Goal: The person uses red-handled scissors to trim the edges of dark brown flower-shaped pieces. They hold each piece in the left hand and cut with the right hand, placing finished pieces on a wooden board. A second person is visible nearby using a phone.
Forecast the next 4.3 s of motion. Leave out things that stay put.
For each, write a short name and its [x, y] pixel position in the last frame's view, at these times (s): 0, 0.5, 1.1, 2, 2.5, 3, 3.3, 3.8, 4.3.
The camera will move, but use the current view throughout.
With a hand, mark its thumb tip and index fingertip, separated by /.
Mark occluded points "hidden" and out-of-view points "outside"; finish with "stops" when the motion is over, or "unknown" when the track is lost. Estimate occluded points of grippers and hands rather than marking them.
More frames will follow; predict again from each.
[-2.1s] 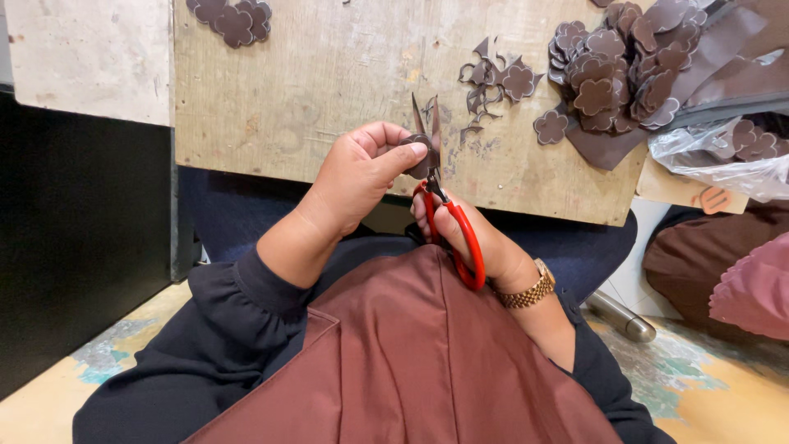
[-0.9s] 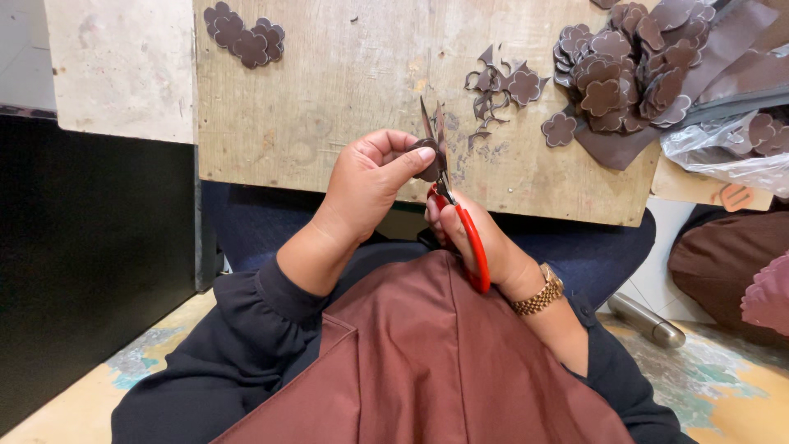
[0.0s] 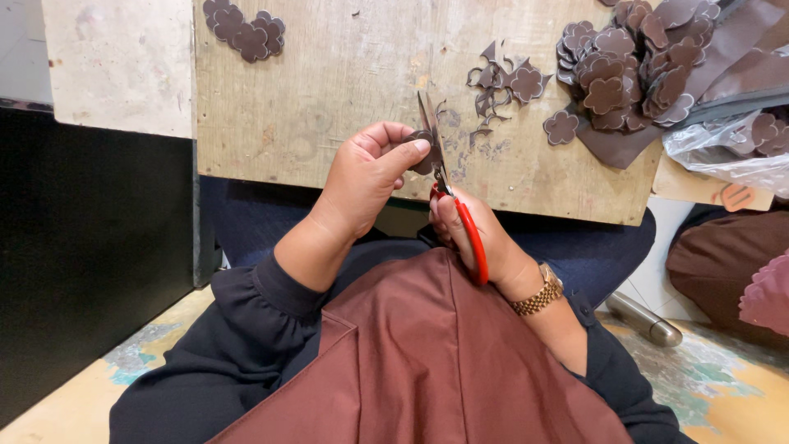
dark brown flower-shaped piece: [420, 152] [416, 148] [422, 150] [416, 149] [410, 147] [409, 147] [407, 146] [406, 144] [419, 135]
left hand: [420, 146]/[418, 141] [416, 141]/[419, 142] [424, 145]/[427, 144] [418, 144]/[418, 144] [420, 145]/[416, 135] [419, 148]/[416, 134] [418, 147]/[414, 133] [418, 150]/[402, 121] [427, 148]/[431, 145]

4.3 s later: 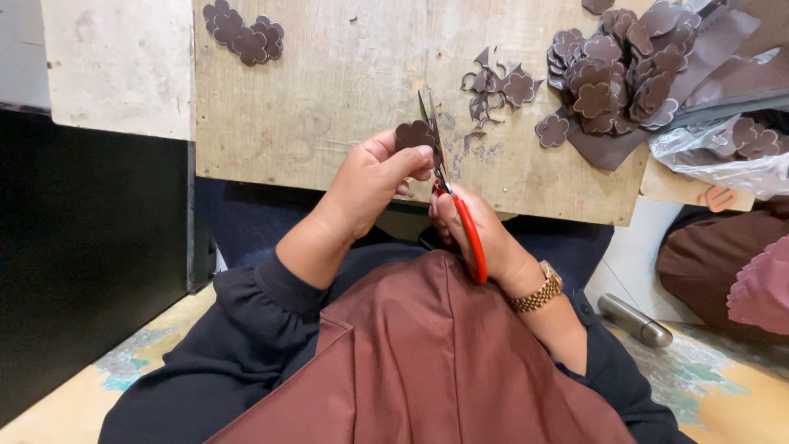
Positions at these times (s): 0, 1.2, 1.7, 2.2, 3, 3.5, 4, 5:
red-handled scissors: [446, 190] [448, 185] [434, 179] [436, 179] [433, 179] [429, 175] [426, 173] [433, 169]
dark brown flower-shaped piece: [414, 138] [419, 132] [404, 129] [411, 128] [410, 128] [400, 127] [400, 126] [408, 123]
left hand: [423, 151]/[426, 148] [424, 138]/[432, 145] [410, 135]/[419, 134] [417, 135]/[425, 138] [417, 137]/[425, 135] [408, 132]/[418, 131] [408, 132]/[417, 135] [417, 132]/[425, 128]
right hand: [442, 197]/[438, 220] [444, 197]/[427, 204] [430, 185]/[419, 208] [436, 185]/[416, 209] [430, 186]/[415, 207] [424, 182]/[410, 204] stops

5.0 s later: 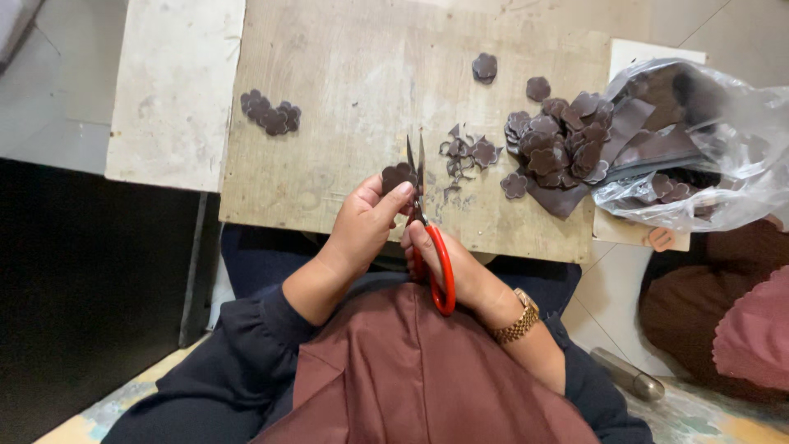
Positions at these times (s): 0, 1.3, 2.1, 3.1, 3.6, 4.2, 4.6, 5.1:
red-handled scissors: [422, 220] [418, 220] [436, 232] [438, 235] stops
right hand: [417, 227]/[405, 249] [414, 226]/[405, 247] [427, 253]/[414, 249] [441, 249]/[427, 261] [442, 249]/[427, 263] [440, 249]/[429, 265] [439, 259]/[417, 252] [446, 256]/[417, 254]

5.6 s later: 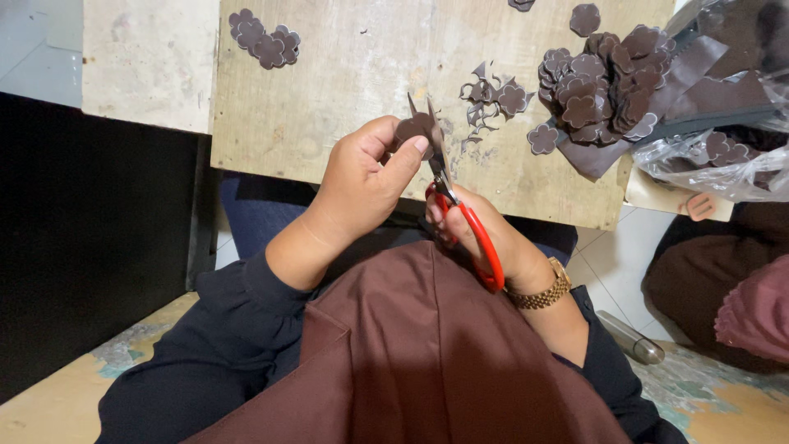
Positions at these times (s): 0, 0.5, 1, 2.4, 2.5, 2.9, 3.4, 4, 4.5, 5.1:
dark brown flower-shaped piece: [417, 133] [421, 133] [422, 137] [429, 144] [429, 143] [421, 146] stops
right hand: [454, 214]/[433, 221] [447, 218]/[427, 212] [450, 216]/[423, 205] [456, 224]/[419, 167] [458, 223]/[417, 168] [457, 226]/[412, 189] [459, 222]/[414, 197] [458, 223]/[418, 203] stops

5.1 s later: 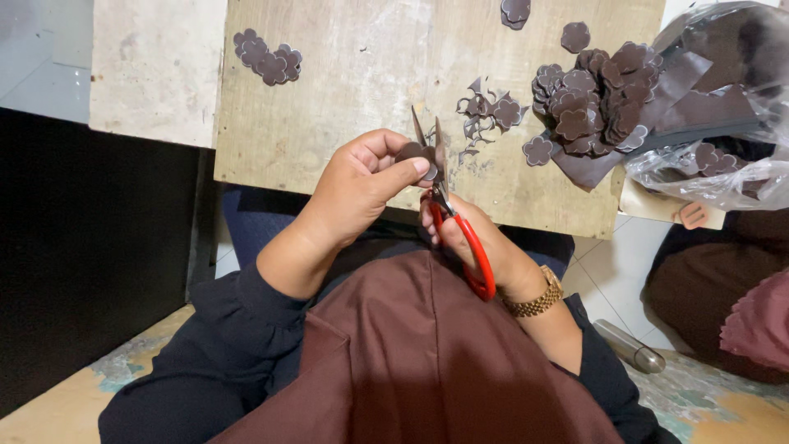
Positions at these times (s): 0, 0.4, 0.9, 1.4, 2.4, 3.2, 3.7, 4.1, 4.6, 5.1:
dark brown flower-shaped piece: [417, 162] [420, 166] [424, 170] [418, 168] [421, 169] [428, 165] [426, 167] [422, 166] [436, 163] [430, 163]
right hand: [448, 225]/[419, 215] [454, 229]/[417, 210] [456, 225]/[418, 208] [455, 228]/[423, 224] [453, 230]/[425, 224] [459, 219]/[425, 213] [458, 224]/[418, 200] [449, 227]/[421, 216] [454, 210]/[434, 218] [454, 210]/[439, 219]

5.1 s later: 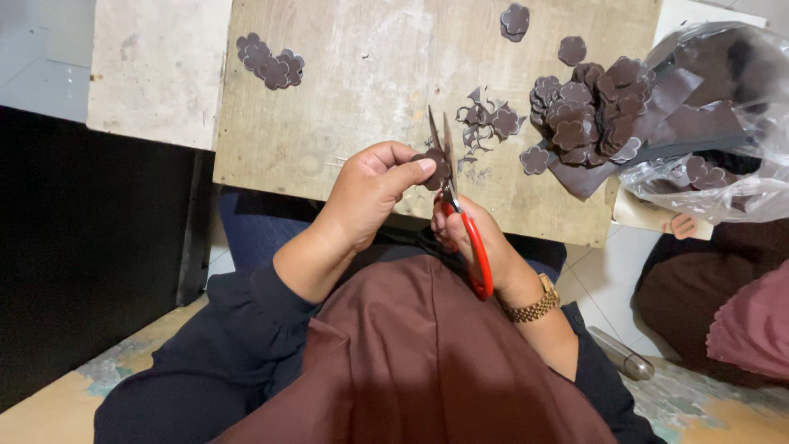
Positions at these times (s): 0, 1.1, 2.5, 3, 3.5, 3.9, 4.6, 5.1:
red-handled scissors: [452, 203] [448, 204] [500, 170] [497, 172] [529, 166] [525, 172] [573, 184] [558, 181]
dark brown flower-shaped piece: [429, 169] [420, 167] [410, 150] [270, 69] [273, 73] stops
left hand: [427, 164]/[428, 167] [416, 158]/[417, 164] [403, 161]/[417, 140] [299, 64]/[267, 44] [350, 95]/[298, 32] [478, 186]/[453, 99] [555, 135]/[564, 119] [485, 130]/[489, 125]
right hand: [453, 217]/[437, 224] [451, 221]/[439, 233] [479, 179]/[483, 186] [481, 182]/[506, 182] [508, 168]/[533, 172] [505, 161]/[532, 166] [551, 148]/[567, 157] [537, 151]/[554, 161]

